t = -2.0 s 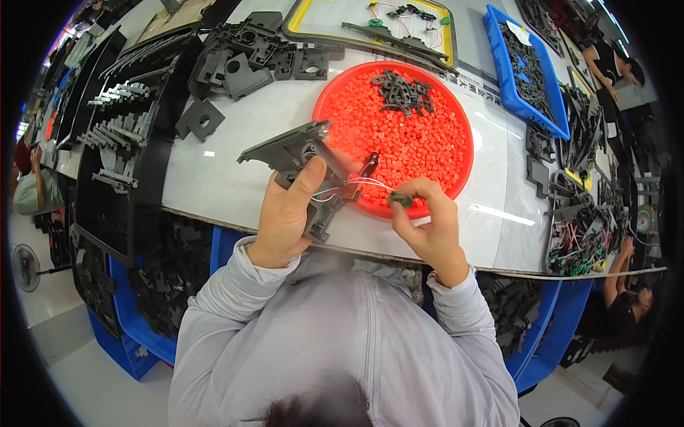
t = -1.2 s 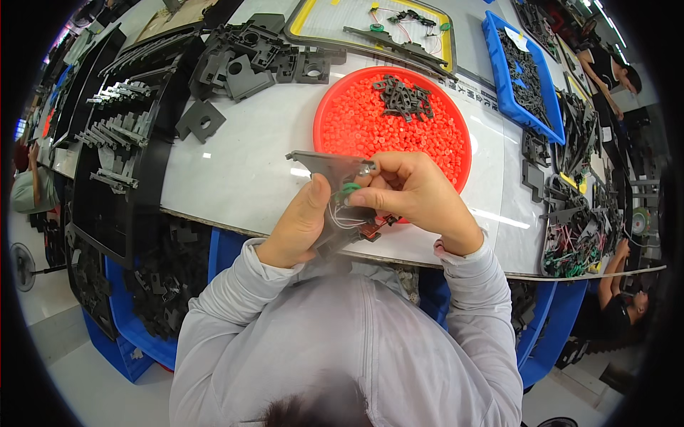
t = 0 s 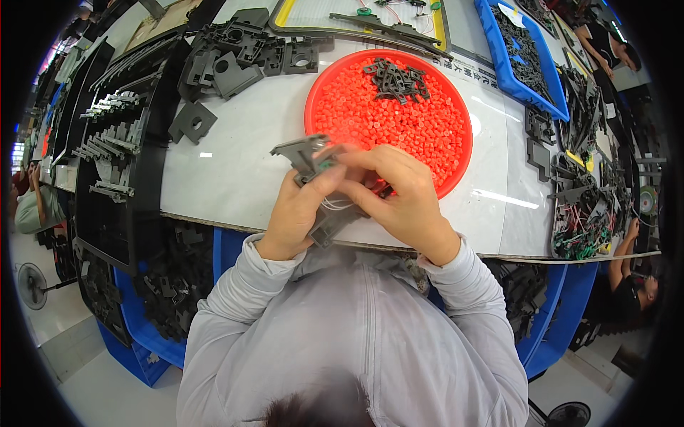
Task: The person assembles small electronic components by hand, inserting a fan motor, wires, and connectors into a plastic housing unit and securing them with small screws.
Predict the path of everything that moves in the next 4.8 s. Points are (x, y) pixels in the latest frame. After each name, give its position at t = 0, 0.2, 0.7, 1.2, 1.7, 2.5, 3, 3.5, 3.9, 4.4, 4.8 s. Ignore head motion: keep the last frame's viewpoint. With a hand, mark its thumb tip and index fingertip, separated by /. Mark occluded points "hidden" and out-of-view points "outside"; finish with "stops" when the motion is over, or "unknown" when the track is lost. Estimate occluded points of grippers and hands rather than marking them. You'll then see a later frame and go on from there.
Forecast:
grey plastic housing with rail and wiring: (326, 187) (324, 183) (322, 185) (319, 191) (327, 194) (329, 198) (326, 201) (324, 191) (328, 191) (328, 186) (335, 191)
round green wired component: (324, 165) (322, 161) (315, 166) (304, 171) (312, 176) (319, 186) (317, 190) (316, 180) (323, 182) (313, 166) (324, 172)
grey plastic cover plate: (539, 158) (539, 158) (539, 158) (539, 158) (539, 158) (539, 158) (539, 158) (539, 158) (539, 158) (539, 158) (509, 158)
left hand: (334, 167)/(353, 151) (334, 162)/(350, 141) (329, 168)/(339, 137) (315, 171)/(333, 138) (327, 172)/(328, 133) (336, 182)/(328, 137) (331, 185)/(325, 148) (327, 177)/(321, 145) (340, 179)/(332, 144) (324, 160)/(328, 134) (335, 170)/(340, 141)
right hand: (346, 189)/(347, 170) (350, 209)/(351, 198) (399, 187)/(396, 175) (400, 179)/(388, 174) (363, 229)/(367, 234) (353, 215)/(355, 231) (351, 216)/(341, 206) (347, 218)/(337, 183) (351, 220)/(354, 190) (512, 156)/(528, 142) (512, 160)/(529, 159)

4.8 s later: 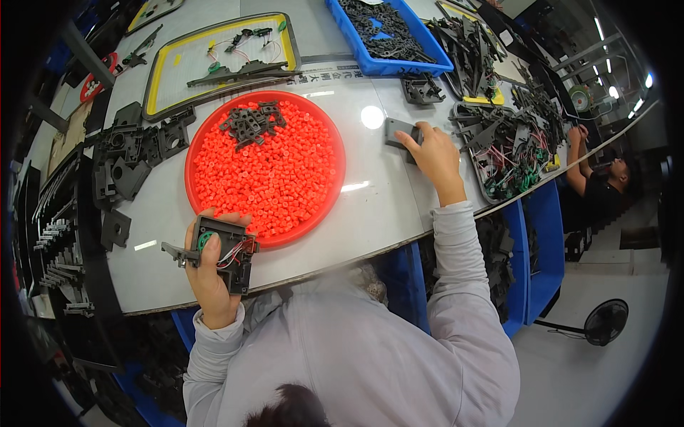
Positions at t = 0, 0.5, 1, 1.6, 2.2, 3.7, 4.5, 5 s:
grey plastic housing with rail and wiring: (223, 252) (239, 244) (234, 248) (228, 244) (219, 247) (214, 257) (215, 256) (202, 248)
round green wired component: (207, 240) (221, 232) (214, 241) hidden hidden hidden hidden hidden
grey plastic cover plate: (402, 136) (366, 152) (399, 142) (245, 254) (239, 257) (224, 256) (224, 256) (210, 246)
left hand: (213, 236)/(213, 208) (227, 229)/(230, 202) (204, 251)/(224, 201) (180, 292)/(234, 198) (200, 284)/(226, 207) (168, 285)/(216, 208) (165, 278)/(215, 211) (169, 248)/(196, 202)
right hand: (403, 136)/(422, 126) (365, 158)/(379, 132) (393, 141)/(401, 107) (261, 273)/(218, 223) (251, 280)/(209, 218) (254, 295)/(230, 218) (251, 299)/(229, 221) (238, 286)/(232, 206)

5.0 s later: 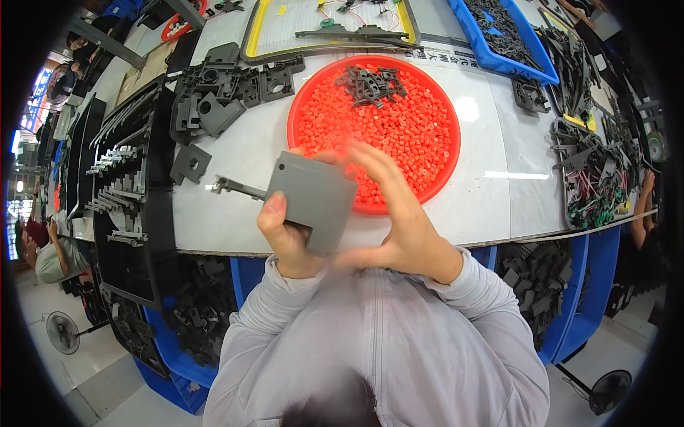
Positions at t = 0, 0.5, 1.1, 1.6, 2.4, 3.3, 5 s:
grey plastic housing with rail and wiring: (299, 201) (312, 199) (327, 180) (282, 200) (111, 269) (118, 242) (118, 242)
grey plastic cover plate: (311, 200) (319, 198) (320, 184) (306, 191) (132, 247) hidden hidden
long grey plastic rail with wires: (352, 33) (352, 33) (352, 33) (352, 33) (352, 33) (352, 33) (371, 146)
left hand: (267, 193)/(304, 151) (279, 195)/(309, 147) (266, 173)/(315, 149) (263, 198)/(291, 171) (124, 247)/(120, 240) (139, 256)/(131, 233) (230, 211)/(283, 154)
right hand: (337, 248)/(349, 163) (342, 199)/(335, 183) (313, 223)/(343, 154) (326, 233)/(327, 165) (373, 186)/(370, 148) (380, 190)/(377, 162) (430, 155)/(412, 141)

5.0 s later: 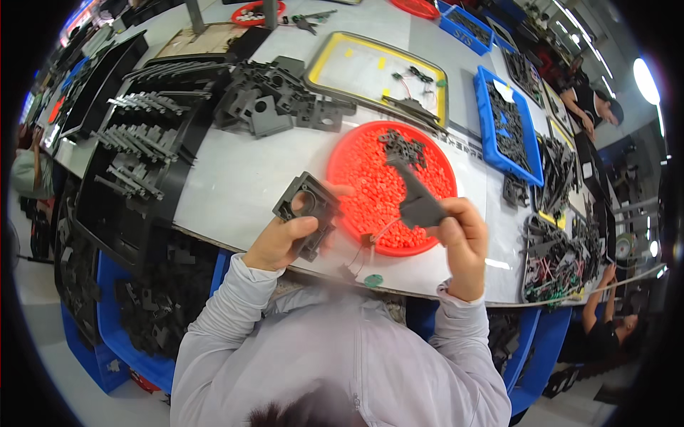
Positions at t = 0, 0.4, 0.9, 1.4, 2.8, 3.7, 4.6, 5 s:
grey plastic housing with round hole: (308, 211) (345, 224) (361, 228) (369, 235) (332, 227) (351, 232) (356, 243) (357, 241)
long grey plastic rail with wires: (417, 199) (373, 218) (366, 234) (367, 238) (315, 209) (339, 244) (341, 264) (342, 262)
small grey plastic clip: hidden hidden hidden hidden (408, 179) (391, 226) hidden hidden
left hand: (293, 205)/(335, 179) (365, 258)/(363, 194) (380, 263)/(370, 206) (390, 266)/(377, 213) (352, 232)/(352, 197) (373, 251)/(376, 212) (378, 260)/(379, 223) (380, 259)/(382, 221)
right hand: (451, 216)/(440, 204) (397, 235)/(394, 224) (393, 253)/(392, 238) (392, 256)/(392, 240) (416, 189)/(417, 182) (416, 183)/(418, 177) (398, 237)/(396, 220) (399, 238)/(397, 224)

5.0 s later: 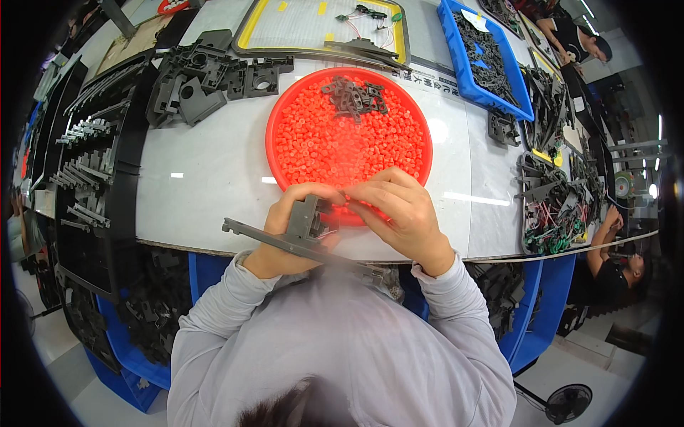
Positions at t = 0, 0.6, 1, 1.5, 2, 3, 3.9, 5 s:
grey plastic housing with round hole: (305, 221) (301, 216) (298, 217) (303, 219) (296, 221) (294, 219) (283, 211) (282, 209)
long grey plastic rail with wires: (297, 246) (293, 240) (292, 238) (294, 247) (286, 247) (279, 243) (264, 231) (257, 204)
small grey plastic clip: hidden (336, 199) (342, 193) (341, 196) (339, 198) (335, 201) (317, 211) hidden
left hand: (338, 236)/(329, 191) (331, 229)/(321, 187) (330, 229)/(318, 187) (333, 231)/(323, 193) (329, 237)/(315, 191) (321, 240)/(311, 189) (301, 274)/(297, 166) (264, 245)/(294, 162)
right hand: (358, 205)/(350, 191) (351, 209)/(345, 190) (372, 143)/(368, 132) (353, 194)/(351, 184) (345, 213)/(341, 198) (351, 213)/(345, 204) (348, 237)/(332, 225) (330, 233)/(319, 221)

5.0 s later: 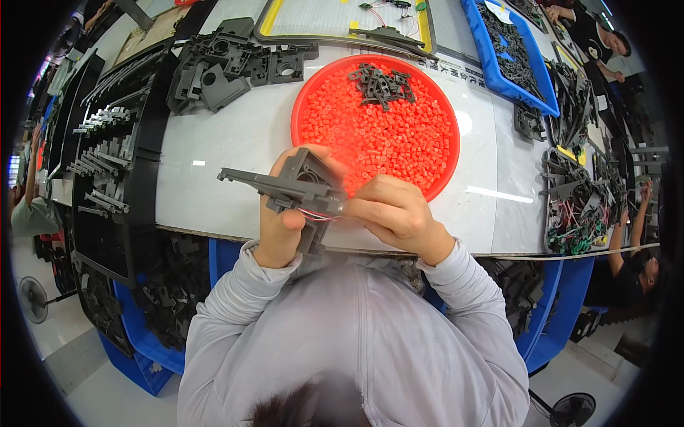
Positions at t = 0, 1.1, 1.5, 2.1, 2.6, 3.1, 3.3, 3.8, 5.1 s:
grey plastic housing with round hole: (310, 195) (300, 230) (301, 228) (303, 224) (303, 202) (299, 198) (304, 195) (310, 195) (304, 190)
long grey plastic rail with wires: (284, 189) (267, 212) (265, 212) (265, 232) (273, 194) (269, 200) (275, 197) (289, 212) (292, 202)
left hand: (291, 231)/(322, 148) (291, 234)/(312, 189) (294, 232)/(310, 185) (321, 240)/(319, 175) (315, 199)/(309, 150) (316, 197)/(305, 148) (320, 194)/(310, 147) (331, 196)/(319, 149) (339, 201)/(316, 145)
right hand: (357, 222)/(346, 209) (327, 261)/(335, 255) (334, 264)/(328, 253) (350, 256)/(341, 252) (365, 226)/(374, 205) (366, 221)/(374, 204) (362, 223)/(368, 207) (356, 213)/(363, 200) (358, 211)/(372, 207)

